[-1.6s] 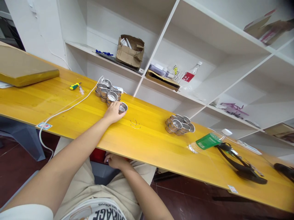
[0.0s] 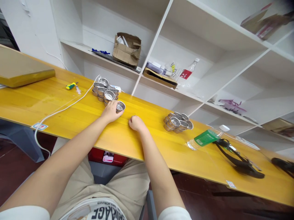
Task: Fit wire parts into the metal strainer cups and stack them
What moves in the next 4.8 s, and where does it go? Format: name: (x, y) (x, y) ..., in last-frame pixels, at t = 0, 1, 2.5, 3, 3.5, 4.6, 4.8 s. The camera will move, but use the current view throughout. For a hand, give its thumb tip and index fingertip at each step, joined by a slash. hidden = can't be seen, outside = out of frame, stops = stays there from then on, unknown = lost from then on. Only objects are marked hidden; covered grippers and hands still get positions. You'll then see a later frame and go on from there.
perforated steel strainer cup: (120, 107) (125, 109) (128, 115) (128, 112) (141, 110) (138, 113) (138, 113)
left hand: (122, 111)/(121, 103) (124, 115)/(126, 101) (127, 121)/(131, 108) (128, 118)/(130, 104) (129, 119)/(128, 108) (126, 116)/(123, 107) (126, 115)/(123, 108)
right hand: (129, 120)/(130, 123) (134, 105)/(134, 110) (131, 108)/(135, 115) (130, 108)/(134, 111) (141, 110)/(142, 112) (133, 128)/(133, 127) (128, 129)/(130, 129)

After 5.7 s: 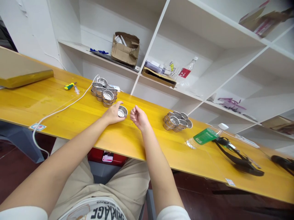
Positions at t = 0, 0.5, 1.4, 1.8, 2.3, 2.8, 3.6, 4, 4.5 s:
perforated steel strainer cup: (122, 112) (123, 114) (124, 117) (125, 119) (125, 119) (125, 119) (136, 108) (138, 110) (137, 111)
thin curved wire handle: (133, 110) (129, 114) (127, 117) hidden hidden hidden hidden hidden hidden
left hand: (125, 117)/(123, 103) (125, 119)/(125, 104) (125, 123)/(128, 109) (125, 124)/(129, 111) (125, 124)/(129, 111) (126, 124)/(129, 111) (126, 114)/(124, 104) (121, 109)/(115, 113) (124, 116)/(121, 107)
right hand: (134, 104)/(135, 111) (130, 106)/(132, 113) (127, 112)/(131, 116) (126, 113)/(131, 116) (126, 114)/(131, 116) (126, 112)/(130, 116) (137, 111)/(141, 111) (140, 111)/(143, 111) (137, 113)/(138, 116)

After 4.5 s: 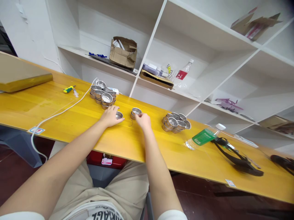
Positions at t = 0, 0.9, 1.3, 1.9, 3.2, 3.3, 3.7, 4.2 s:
perforated steel strainer cup: (119, 116) (119, 116) (121, 116) (122, 118) (122, 119) (122, 119) (124, 120) (124, 121)
thin curved wire handle: (131, 124) (128, 120) (128, 114) hidden (126, 117) (126, 117) hidden hidden
left hand: (123, 118)/(120, 109) (122, 120)/(119, 111) (123, 121)/(122, 110) (124, 123)/(124, 112) (124, 124)/(125, 111) (124, 124)/(125, 111) (124, 126)/(127, 116) (126, 126)/(127, 119)
right hand: (136, 115)/(137, 118) (128, 119)/(129, 119) (129, 112)/(129, 112) unknown

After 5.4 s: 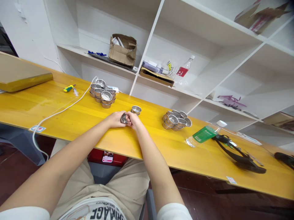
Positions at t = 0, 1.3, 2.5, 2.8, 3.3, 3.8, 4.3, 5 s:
perforated steel strainer cup: (136, 112) (136, 112) (136, 112) (136, 112) (136, 112) (128, 108) (116, 104) (116, 104)
perforated steel strainer cup: (136, 109) (136, 109) (136, 109) (136, 109) (136, 109) (128, 106) (117, 101) (117, 101)
perforated steel strainer cup: (124, 119) (123, 115) (126, 113) (139, 103) (137, 107) (130, 104) (117, 98) (117, 98)
left hand: (126, 124)/(127, 117) (126, 121)/(125, 111) (126, 114)/(123, 106) (119, 108)/(117, 109) (122, 112)/(120, 114) (124, 120)/(122, 121) (123, 121)/(122, 123) (129, 123)/(128, 126)
right hand: (126, 113)/(128, 117) (124, 115)/(128, 115) (127, 111)/(132, 114) (141, 104)/(142, 110) (142, 111)/(143, 109) (124, 111)/(132, 105) (122, 108)/(126, 104) (165, 120)/(170, 121)

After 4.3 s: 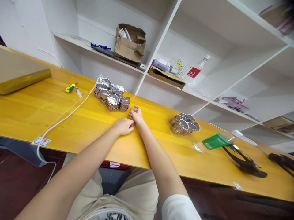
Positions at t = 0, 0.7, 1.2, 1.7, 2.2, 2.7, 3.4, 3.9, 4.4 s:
nested steel strainer cups: hidden hidden (171, 121) (166, 119) (145, 115) (142, 116) (143, 115) (155, 112) (159, 118)
nested steel strainer cups: hidden hidden (167, 121) (161, 119) (139, 118) (135, 118) (135, 117) (136, 118) (137, 120)
left hand: (132, 126)/(130, 128) (138, 128)/(137, 130) (138, 128)/(136, 128) (138, 125)/(135, 126) (139, 126)/(139, 110) (140, 124)/(138, 113) (140, 124)/(137, 109) (138, 123)/(138, 109) (135, 124)/(142, 114)
right hand: (130, 111)/(134, 106) (174, 124)/(178, 125) (166, 122)/(168, 122) (159, 121)/(162, 120) (141, 120)/(142, 119) (137, 120)/(140, 121) (139, 118)/(141, 119) (150, 115)/(148, 115) (134, 123)/(138, 125)

